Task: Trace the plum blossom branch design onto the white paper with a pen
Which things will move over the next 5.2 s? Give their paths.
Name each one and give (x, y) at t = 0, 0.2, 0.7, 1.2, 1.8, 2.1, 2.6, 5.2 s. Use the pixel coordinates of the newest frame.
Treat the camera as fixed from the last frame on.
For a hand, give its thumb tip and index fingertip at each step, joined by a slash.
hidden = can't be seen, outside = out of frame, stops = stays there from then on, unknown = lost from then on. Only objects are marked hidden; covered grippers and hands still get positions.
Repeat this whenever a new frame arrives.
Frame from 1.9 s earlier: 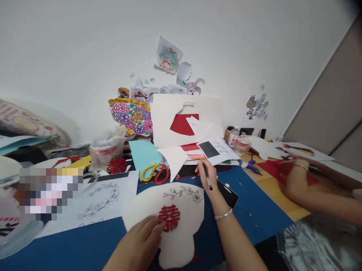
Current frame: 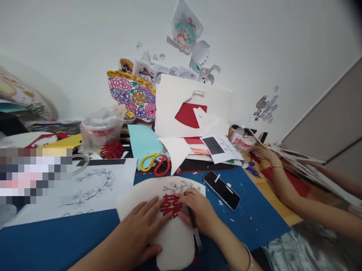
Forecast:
black pen: (193, 222) (191, 221) (191, 225) (194, 231) (191, 227) (188, 227) (194, 242) (193, 178)
white fan-shaped paper with blossom drawing: (166, 214) (166, 214) (166, 214) (166, 214) (166, 214) (166, 214) (166, 214) (166, 204)
red double-happiness paper cutout: (171, 205) (170, 200) (169, 198) (169, 209) (171, 209) (171, 208) (171, 208) (192, 160)
left hand: (155, 247)/(171, 215) (157, 235)/(169, 208) (158, 230)/(170, 206) (153, 236)/(167, 219) (155, 234)/(167, 217) (150, 231)/(167, 217) (149, 233)/(168, 217) (141, 214)/(145, 192)
right hand: (179, 212)/(175, 206) (177, 212)/(173, 201) (177, 211)/(172, 203) (178, 215)/(174, 213) (176, 215)/(174, 208) (177, 216)/(172, 208) (184, 216)/(178, 218) (187, 166)/(185, 170)

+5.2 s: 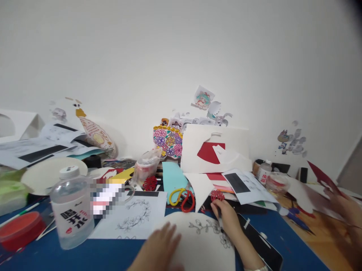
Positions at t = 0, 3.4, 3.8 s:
white fan-shaped paper with blossom drawing: (195, 242) (214, 200) hidden
left hand: (173, 249)/(176, 225) (202, 261)/(199, 256) (165, 204)/(161, 201)
right hand: (213, 202)/(211, 206) (238, 196)/(234, 194) unknown

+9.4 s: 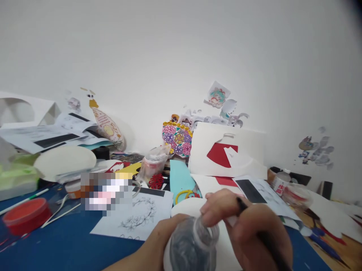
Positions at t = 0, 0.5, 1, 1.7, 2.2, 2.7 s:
black pen: (266, 237) (196, 227) (200, 219) (205, 207) (217, 217) (188, 178)
clear plastic water bottle: hidden (180, 236) (178, 233) (184, 218) (179, 239) (138, 225)
white bottle cap: (232, 220) hidden hidden (193, 206) (193, 211) hidden
right hand: (239, 225)/(236, 241) (180, 207)/(176, 214) unknown

